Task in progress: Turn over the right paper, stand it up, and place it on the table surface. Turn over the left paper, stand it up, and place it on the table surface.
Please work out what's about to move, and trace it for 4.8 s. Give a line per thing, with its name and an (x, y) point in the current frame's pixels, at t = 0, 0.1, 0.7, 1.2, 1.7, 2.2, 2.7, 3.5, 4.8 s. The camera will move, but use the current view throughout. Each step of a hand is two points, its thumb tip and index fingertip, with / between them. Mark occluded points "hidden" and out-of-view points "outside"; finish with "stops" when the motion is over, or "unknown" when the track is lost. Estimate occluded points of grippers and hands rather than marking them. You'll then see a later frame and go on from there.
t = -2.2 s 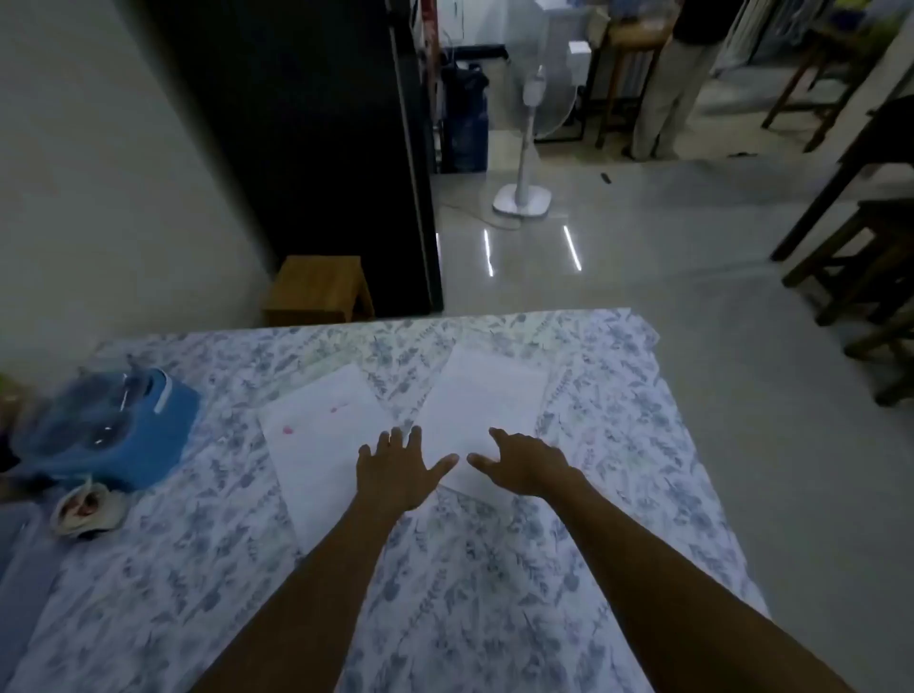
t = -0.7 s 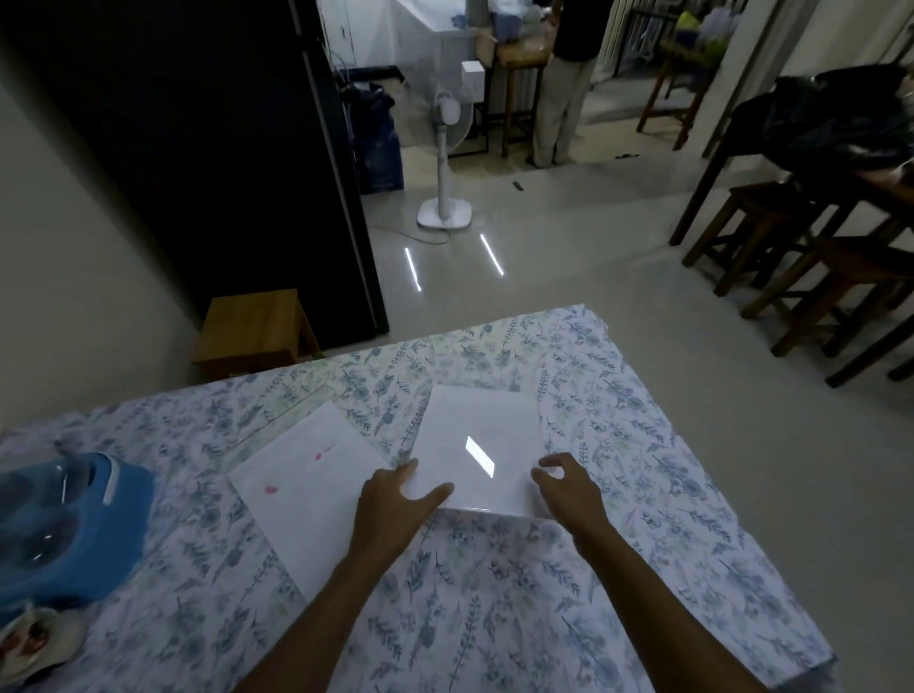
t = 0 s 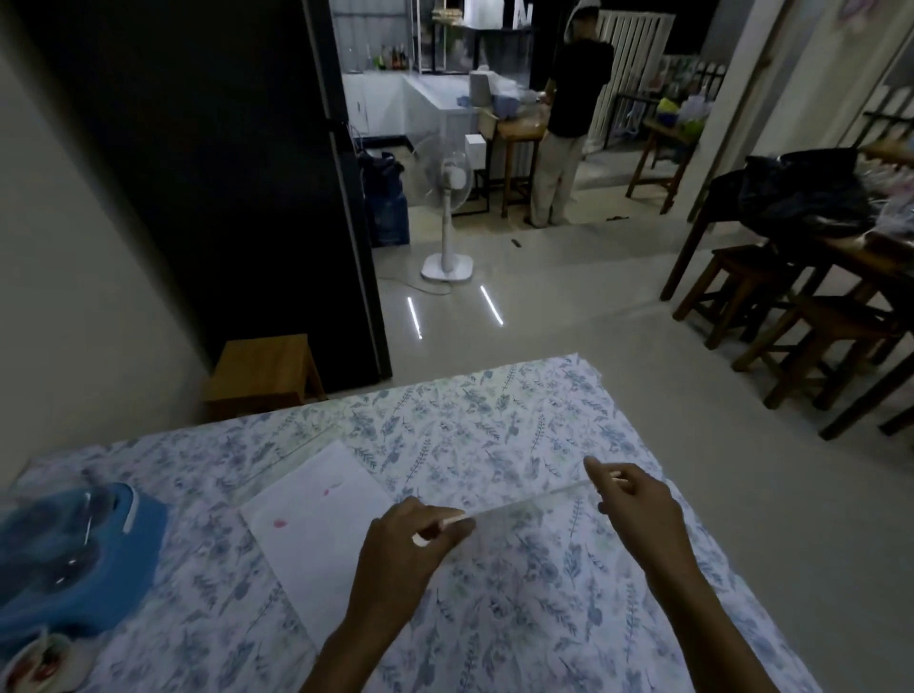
Thai food menu stand: (514, 507) (515, 500) (506, 477) (491, 457) stops
Chinese food menu stand: (326, 536) (326, 536) (326, 536) (326, 536) (326, 536) (326, 536) (326, 536) (303, 550) (270, 602)
left hand: (467, 524)/(463, 520) (465, 504)/(461, 505) (455, 461)/(442, 470) (450, 442)/(434, 437) (453, 465)/(421, 440) (393, 524)/(363, 499) (318, 561)/(293, 542) (250, 558)/(238, 566) (117, 568)/(147, 579)
right hand: (591, 456)/(590, 474) (584, 440)/(587, 460) (552, 432)/(561, 445) (533, 447)/(543, 442) (528, 492)/(561, 493) (442, 532)/(467, 531) (353, 543)/(374, 521) (361, 539)/(364, 527) (353, 551)/(368, 547)

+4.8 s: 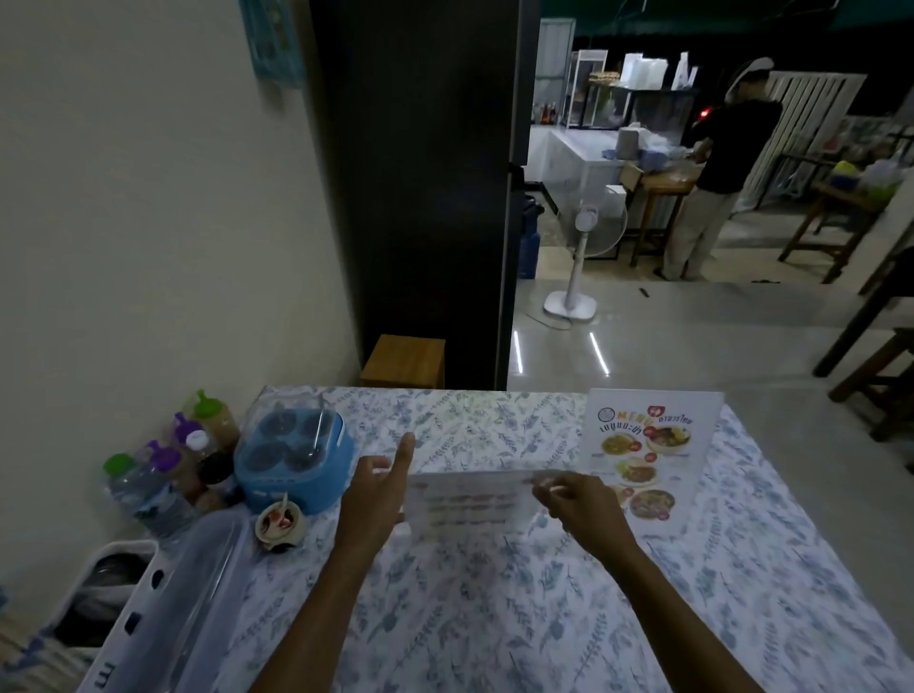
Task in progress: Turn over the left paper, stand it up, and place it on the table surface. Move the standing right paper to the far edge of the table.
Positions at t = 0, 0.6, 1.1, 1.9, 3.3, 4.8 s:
Thai food menu stand: (646, 462) (646, 462) (646, 462) (646, 462) (646, 462) (711, 354)
Chinese food menu stand: (474, 503) (469, 463) stops
left hand: (408, 435)/(399, 459) (431, 447)/(416, 437) (432, 437)/(414, 438) (442, 512)/(411, 488) (604, 484)/(575, 471) (679, 375)/(662, 372)
right hand: (537, 486)/(543, 490) (522, 441)/(533, 443) (517, 440)/(529, 438) (561, 472)/(574, 452) (692, 484)/(717, 461) (732, 391)/(751, 384)

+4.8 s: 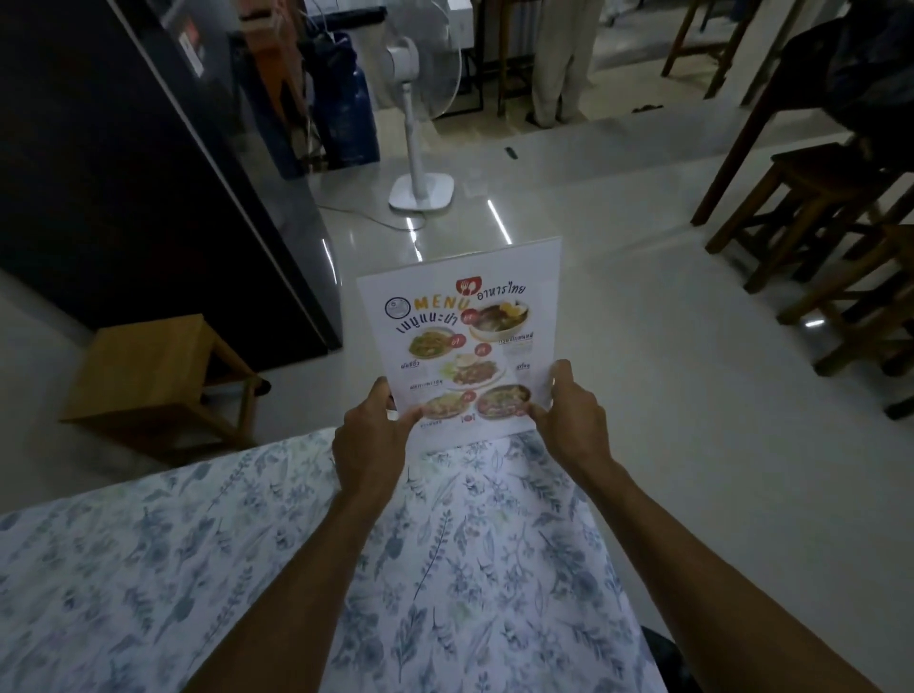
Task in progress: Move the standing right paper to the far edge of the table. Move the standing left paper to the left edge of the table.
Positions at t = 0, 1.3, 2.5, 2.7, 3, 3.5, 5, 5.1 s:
left hand: (423, 401)/(396, 399) (387, 443)/(355, 430) outside outside outside outside outside outside
right hand: (520, 399)/(548, 382) (513, 470)/(540, 433) outside outside outside outside outside outside

